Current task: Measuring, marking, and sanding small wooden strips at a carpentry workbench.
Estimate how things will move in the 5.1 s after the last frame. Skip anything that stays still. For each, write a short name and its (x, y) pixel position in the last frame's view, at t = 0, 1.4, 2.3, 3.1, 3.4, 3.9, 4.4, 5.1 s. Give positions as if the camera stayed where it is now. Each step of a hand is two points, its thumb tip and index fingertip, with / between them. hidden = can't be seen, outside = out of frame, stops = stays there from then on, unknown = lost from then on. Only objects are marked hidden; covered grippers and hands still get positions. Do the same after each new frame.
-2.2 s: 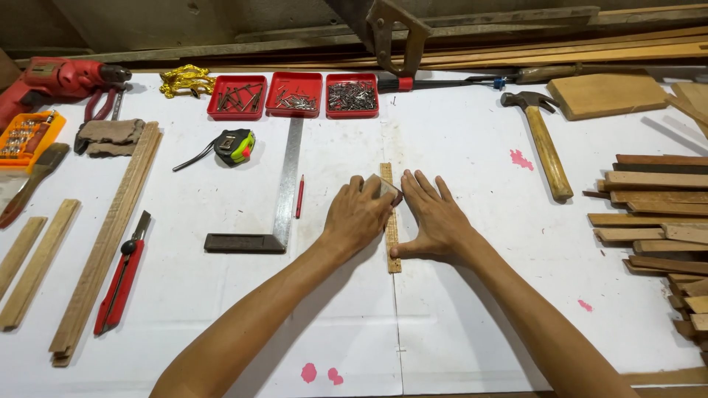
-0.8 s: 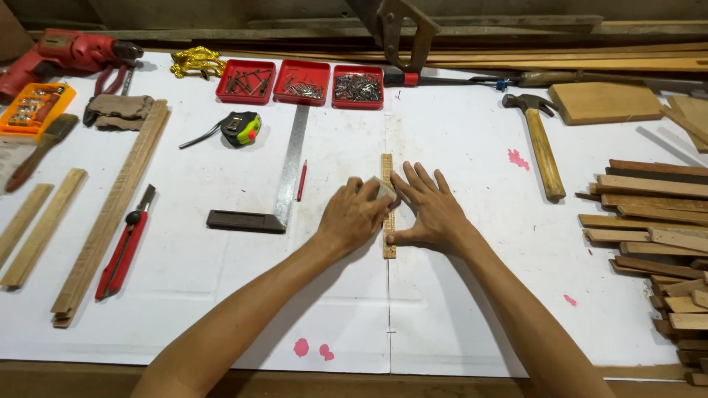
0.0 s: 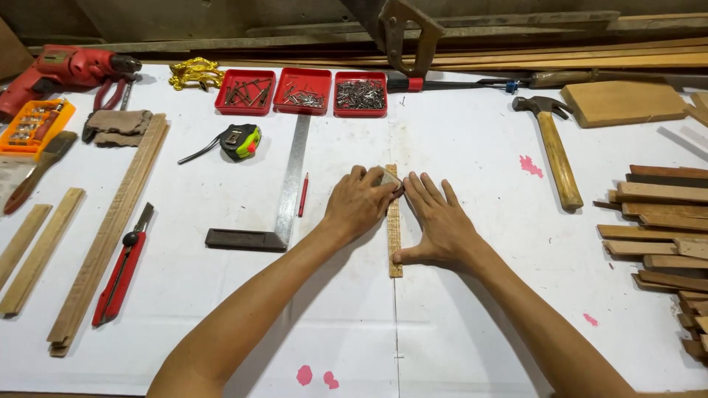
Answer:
short wooden strip: (394, 221) (396, 224) (386, 227) (388, 227) (388, 227) (385, 220) (387, 197) (285, 233)
folded sandpaper: (389, 182) (392, 188) (384, 215) (455, 239) (434, 239) (426, 242) stops
left hand: (393, 197)/(393, 190) (394, 205)/(398, 193) (382, 235)/(383, 226) (461, 259)/(459, 240) (422, 233)/(423, 212) (401, 230)/(372, 223) (386, 204)/(387, 196) (297, 222)/(298, 221)
right hand: (392, 267)/(411, 183) (393, 270)/(413, 186) (386, 254)/(402, 198) (483, 258)/(469, 220) (442, 242)/(444, 196) (404, 223)/(395, 192) (389, 242)/(392, 172) (304, 260)/(296, 193)

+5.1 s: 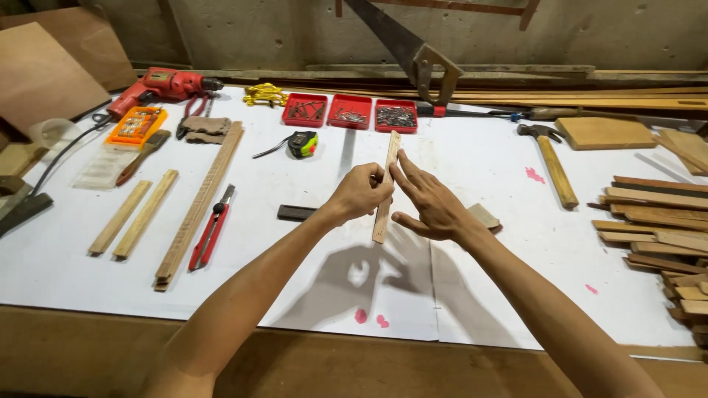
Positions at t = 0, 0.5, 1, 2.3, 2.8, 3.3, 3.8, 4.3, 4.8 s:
short wooden strip: (387, 187) (252, 215) (163, 241) (134, 221) (138, 216) (142, 213) (148, 220) stops
left hand: (392, 183)/(388, 186) (252, 212)/(255, 216) (160, 241)/(163, 248) (128, 230)/(117, 221) (134, 227)/(124, 224) (122, 235)/(125, 231) (132, 229)/(119, 236) (260, 224)/(259, 207) (402, 229)/(410, 209)
right hand: (393, 214)/(393, 163) (263, 241)/(244, 191) (178, 265)/(146, 219) (136, 235)/(127, 203) (139, 237)/(131, 200) (145, 241)/(134, 201) (193, 216)/(205, 212) (308, 230)/(302, 210) (452, 246)/(454, 227)

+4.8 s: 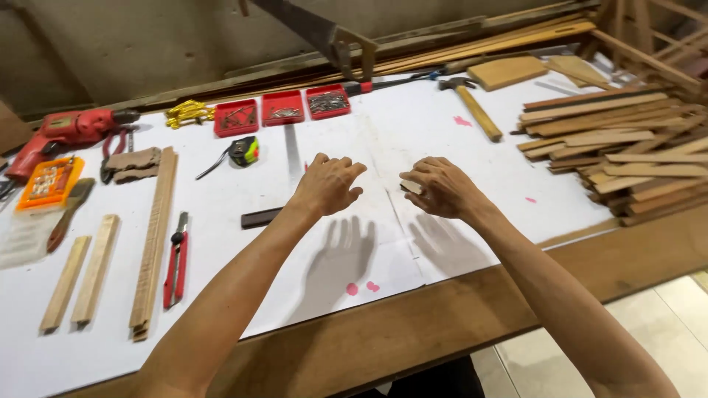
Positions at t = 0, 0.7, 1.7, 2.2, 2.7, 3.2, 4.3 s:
short wooden strip: (594, 138) (594, 138) (594, 138) (594, 138) (603, 145) (617, 138) (483, 130)
left hand: (359, 192)/(361, 172) (540, 201)/(545, 184) (615, 171)/(612, 158) (619, 131)/(616, 121) (606, 127)/(601, 131) (628, 124)/(623, 126) (488, 148)/(487, 140)
right hand: (408, 195)/(405, 177) (599, 226)/(602, 204) (682, 183)/(685, 165) (653, 145)/(655, 133) (643, 125)/(639, 122) (661, 126)/(671, 107) (516, 154)/(518, 108)

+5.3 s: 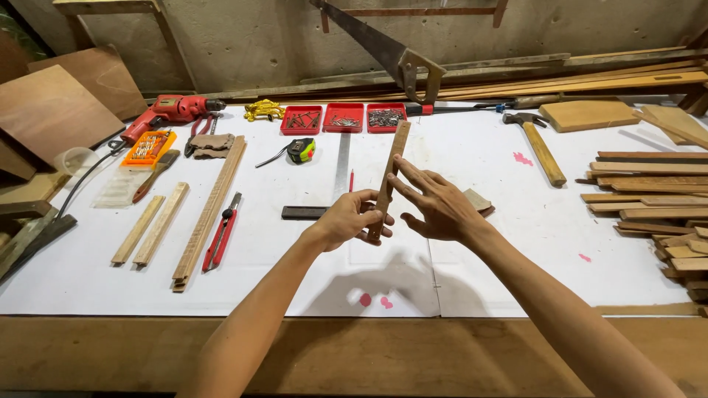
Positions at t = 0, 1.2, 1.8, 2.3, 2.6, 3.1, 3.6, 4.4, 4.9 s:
short wooden strip: (389, 180) (417, 191) (416, 195) (408, 196) stops
red utility knife: (222, 234) (222, 234) (222, 234) (222, 234) (222, 234) (222, 234) (240, 240) (276, 224) (353, 207)
left hand: (383, 212)/(390, 205) (384, 188)/(393, 181) (392, 194)/(391, 195) (373, 212)/(377, 195) (348, 220)/(350, 209) (267, 225)/(265, 208) (237, 220)/(225, 219) (283, 208)/(275, 196) (361, 207)/(361, 187)
right hand: (404, 216)/(388, 175) (416, 211)/(419, 185) (418, 211)/(421, 193) (412, 212)/(414, 204) (385, 225)/(392, 222) (287, 225)/(279, 211) (245, 224)/(236, 208) (296, 220)/(275, 190) (380, 219)/(366, 190)

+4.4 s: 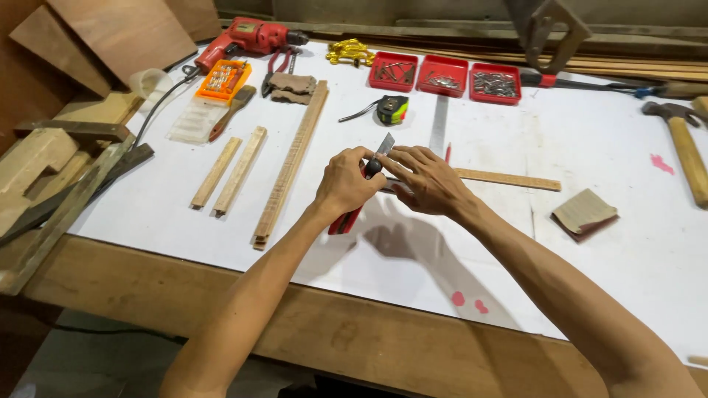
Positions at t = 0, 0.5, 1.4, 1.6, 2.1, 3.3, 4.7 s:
short wooden strip: (506, 178) (506, 178) (514, 180) (513, 187) stops
red utility knife: (358, 188) (446, 183) (426, 187) (430, 191) (407, 191) (425, 194) (440, 214)
left hand: (380, 176)/(372, 160) (471, 189)/(473, 165) (458, 173)/(453, 162) (461, 174)/(456, 164) (454, 190)/(448, 169) (461, 174)/(458, 171) (460, 167)/(467, 181)
right hand: (390, 190)/(376, 155) (487, 204)/(482, 170) (474, 174)/(476, 166) (475, 174)/(476, 167) (472, 187)/(476, 173) (471, 184)/(472, 177) (469, 171)/(475, 179)

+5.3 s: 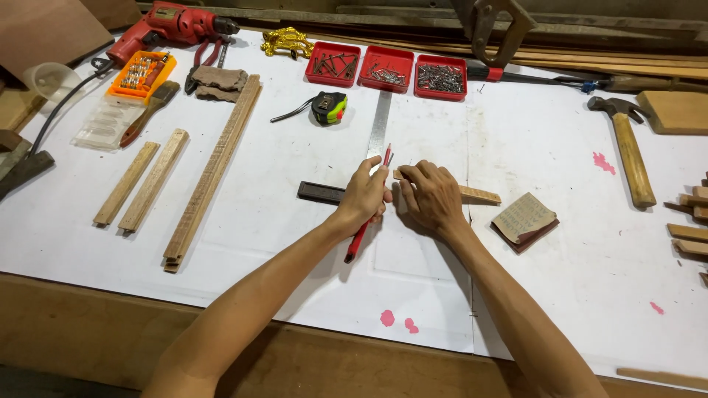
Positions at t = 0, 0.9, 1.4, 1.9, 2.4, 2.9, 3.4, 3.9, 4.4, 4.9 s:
red utility knife: (366, 214) (281, 179) (264, 183) (270, 184) (267, 189) (267, 189) (267, 189) (267, 189) (267, 189) hidden
left hand: (385, 168)/(379, 161) (294, 172)/(285, 145) (276, 170)/(269, 151) (293, 178)/(290, 162) (403, 201)/(406, 185) (416, 187)/(412, 191) (434, 205)/(432, 216) (425, 190)/(431, 192) (410, 194)/(414, 182) (332, 157)/(337, 133)
right hand: (402, 180)/(403, 173) (299, 205)/(295, 157) (272, 203)/(275, 154) (309, 205)/(306, 168) (438, 197)/(437, 190) (469, 198)/(466, 190) (438, 217)/(436, 187) (458, 216)/(467, 187) (444, 219)/(454, 181) (368, 162)/(367, 121)

